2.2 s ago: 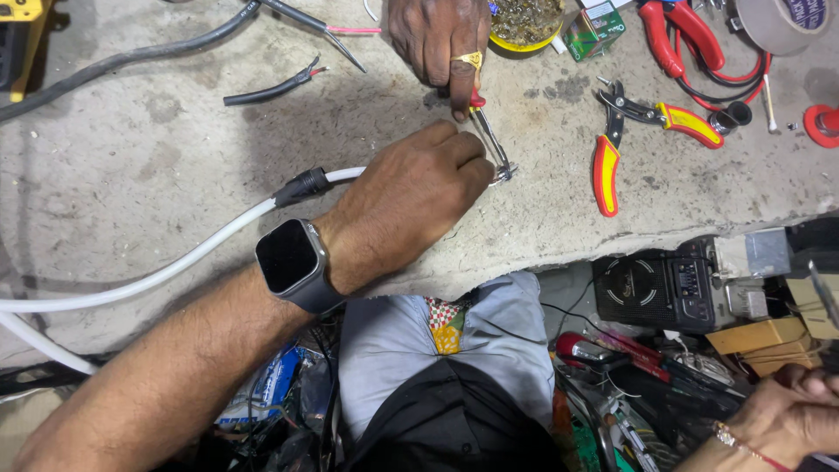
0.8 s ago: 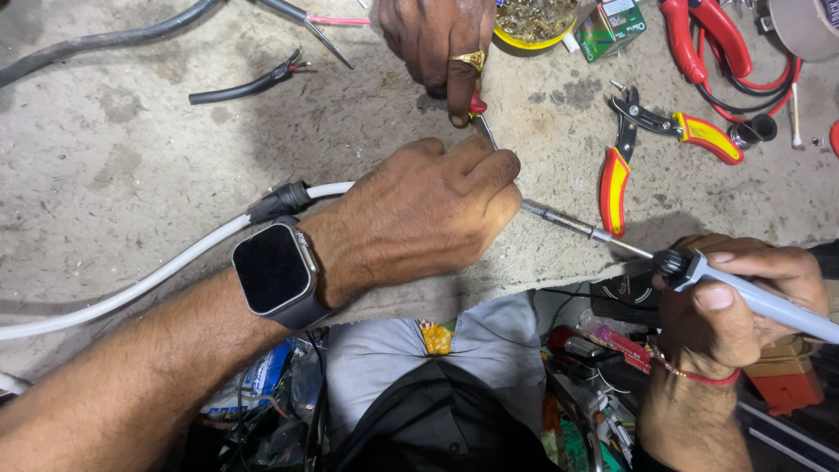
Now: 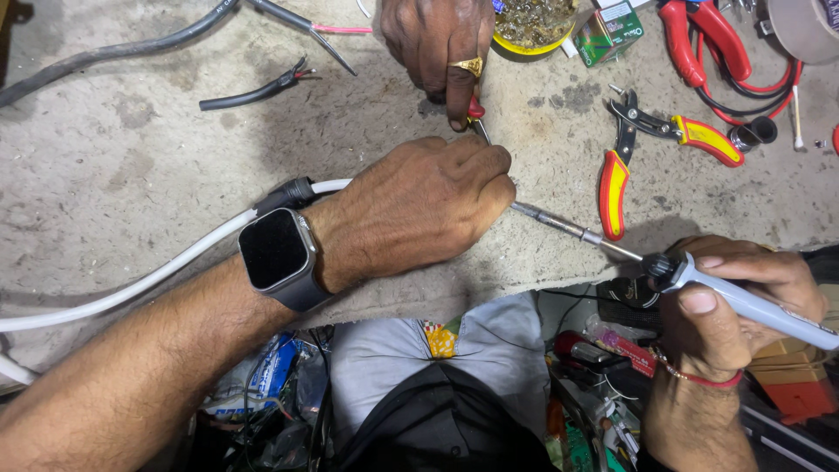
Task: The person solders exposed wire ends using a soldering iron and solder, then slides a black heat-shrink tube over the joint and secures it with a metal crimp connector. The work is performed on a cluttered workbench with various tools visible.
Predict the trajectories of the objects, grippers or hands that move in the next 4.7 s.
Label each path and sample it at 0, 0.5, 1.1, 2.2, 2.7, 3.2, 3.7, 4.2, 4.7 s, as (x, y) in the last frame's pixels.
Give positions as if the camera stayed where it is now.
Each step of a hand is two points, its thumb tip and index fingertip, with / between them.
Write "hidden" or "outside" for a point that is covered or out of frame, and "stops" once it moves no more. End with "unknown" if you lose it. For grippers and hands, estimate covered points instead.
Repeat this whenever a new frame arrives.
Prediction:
grey-blue soldering iron: (671, 271) (668, 283) (674, 269) (686, 200) (680, 204) (678, 206) (737, 195) (804, 209) (778, 162)
white cable with black sleeve and connector: (258, 210) (257, 211) (257, 212) (260, 223) (265, 241) (275, 246) (283, 250) stops
left hand: (484, 211)/(477, 200) (484, 211)/(480, 200) (487, 214)/(478, 205) (484, 212)/(483, 205) (493, 226)/(497, 209) (496, 224)/(500, 207) (497, 226)/(504, 211) stops
right hand: (693, 286)/(709, 271) (682, 309)/(703, 284) (695, 290)/(714, 269) (723, 226)/(732, 196) (713, 233)/(723, 198) (714, 226)/(730, 195) (752, 216)/(757, 196) (801, 197)/(782, 201) (832, 230)/(809, 236)

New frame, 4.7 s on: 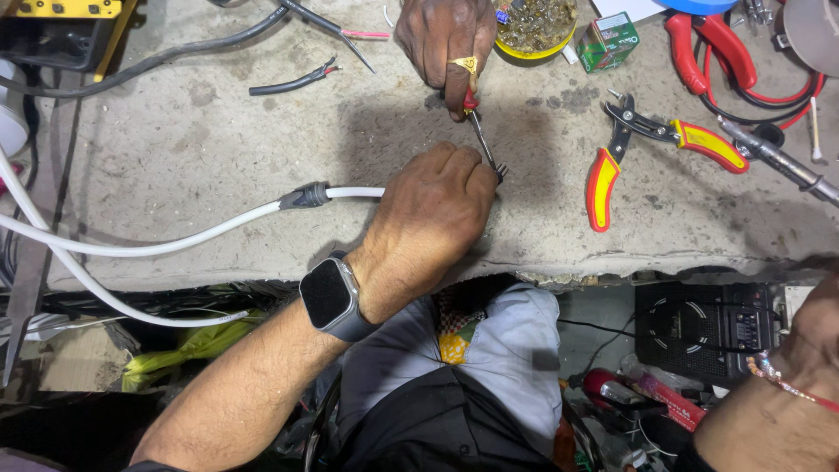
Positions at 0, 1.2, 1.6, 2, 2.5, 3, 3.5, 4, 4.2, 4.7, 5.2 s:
grey-blue soldering iron: (806, 178) (815, 208) (825, 215) (828, 218) outside outside outside outside (803, 296) stops
white cable with black sleeve and connector: (281, 203) (281, 200) (282, 200) (281, 201) (278, 202) (269, 206) (250, 208) (247, 211) (242, 211) (249, 209) (250, 212)
left hand: (473, 206)/(480, 188) (474, 207)/(481, 188) (476, 206)/(483, 186) (478, 206)/(481, 190) (472, 208)/(478, 192) (449, 210)/(463, 187) (407, 216)/(422, 197) (416, 216)/(422, 196) (424, 218)/(424, 204) (408, 212)/(432, 198) (441, 197)/(454, 181)
right hand: outside (826, 228)/(821, 251) outside/(837, 235) outside outside outside outside outside outside/(809, 282) (580, 222)/(599, 210) (486, 200)/(489, 175)

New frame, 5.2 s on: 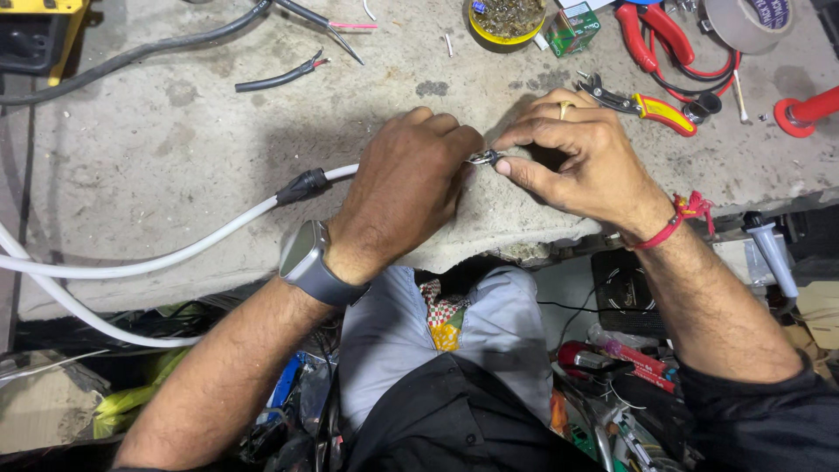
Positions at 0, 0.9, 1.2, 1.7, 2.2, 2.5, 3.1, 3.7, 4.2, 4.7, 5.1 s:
grey-blue soldering iron: (760, 229) (760, 229) (760, 229) (760, 229) (760, 229) (760, 229) (760, 229) (772, 262) (779, 284) outside (832, 155)
left hand: (462, 169)/(474, 152) (467, 175)/(465, 158) (468, 168)/(453, 166) (470, 169)/(454, 166) (456, 169)/(454, 160) (459, 167)/(457, 154) (453, 177)/(455, 161) (450, 175)/(453, 164) stops
right hand: (500, 170)/(501, 146) (499, 172)/(499, 151) (498, 155)/(497, 139) (490, 148)/(494, 123) (615, 61)/(631, 42) (569, 35)/(589, 17) (631, 107)/(643, 102) (732, 219)/(789, 118) (826, 257)/(792, 246) outside outside

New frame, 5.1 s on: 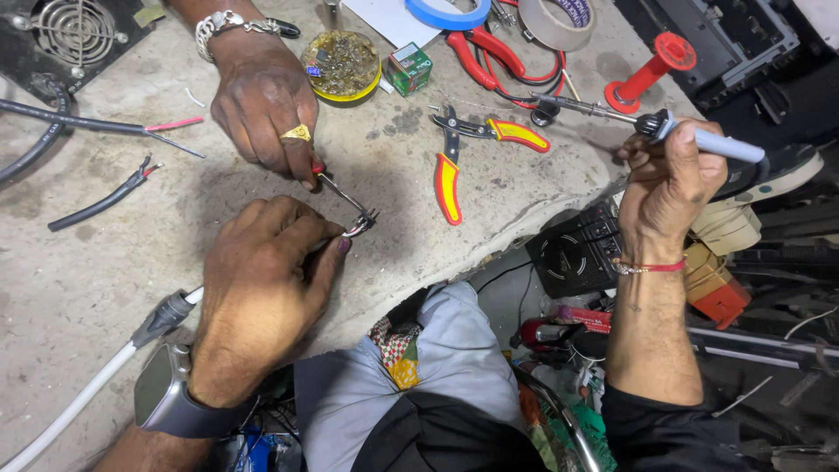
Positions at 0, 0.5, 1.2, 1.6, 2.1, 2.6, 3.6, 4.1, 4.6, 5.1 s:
grey-blue soldering iron: (658, 126) (649, 129) (639, 129) (629, 126) (620, 122) (612, 118) (635, 127) (620, 118) (639, 120) (629, 120)
right hand: (693, 130)/(675, 138) (682, 129)/(666, 137) (668, 130)/(658, 129) (658, 125)/(649, 129) (646, 122)/(637, 125) (635, 123)/(630, 121) (665, 124)/(656, 130) (650, 114)/(644, 123) (670, 115)/(661, 125) (657, 115)/(654, 123)

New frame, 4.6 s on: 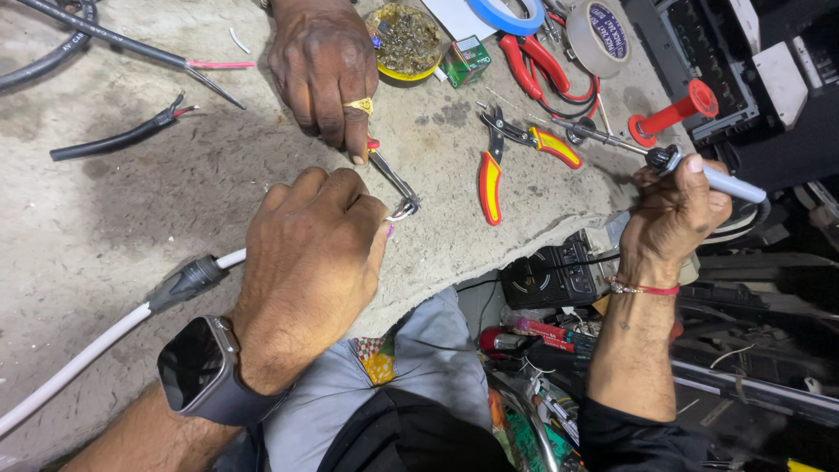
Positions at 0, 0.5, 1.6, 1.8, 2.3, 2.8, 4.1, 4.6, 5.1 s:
grey-blue soldering iron: (666, 159) (659, 157) (590, 261) (574, 273) (558, 270) (551, 273) (557, 287) (541, 284) (534, 299)
white cable with black sleeve and connector: (149, 307) (150, 306) (162, 299) stops
left hand: (386, 230)/(373, 226) (385, 232)/(375, 227) (388, 228)/(378, 217) (384, 231)/(386, 222) (386, 232)/(395, 225) (387, 232)/(394, 228) (386, 228)/(391, 225) stops
right hand: (698, 160)/(685, 167) (690, 158)/(681, 164) (603, 275)/(633, 255) (580, 286)/(613, 262) (559, 282)/(595, 257) (551, 287)/(585, 262) (554, 307)/(591, 280) (540, 302)/(575, 280) (524, 321)/(562, 295)

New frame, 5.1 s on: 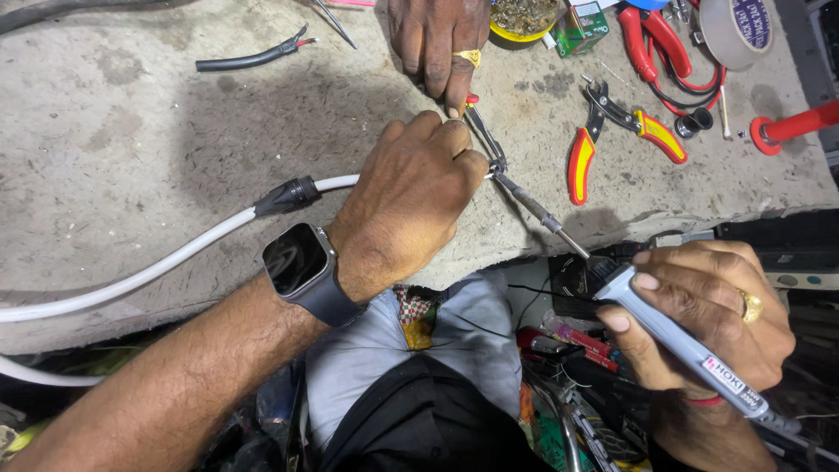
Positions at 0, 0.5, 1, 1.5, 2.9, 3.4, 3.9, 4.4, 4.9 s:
grey-blue soldering iron: (610, 278) (634, 277) (683, 256) (663, 246) hidden (824, 320) (754, 263) stops
white cable with black sleeve and connector: (256, 210) (259, 210) (261, 209) (261, 208) (308, 223) (333, 231) (267, 214) (253, 216) (260, 222)
left hand: (451, 192)/(465, 179) (464, 191)/(472, 171) (472, 192)/(472, 176) (474, 189)/(472, 175) (449, 206)/(486, 176) (464, 206)/(494, 184) (462, 195)/(473, 178) (455, 186)/(453, 182) (474, 214)/(471, 198)
right hand: (591, 302)/(640, 282) (610, 284)/(657, 267) (655, 276)/(690, 250) (650, 266)/(690, 243) unknown

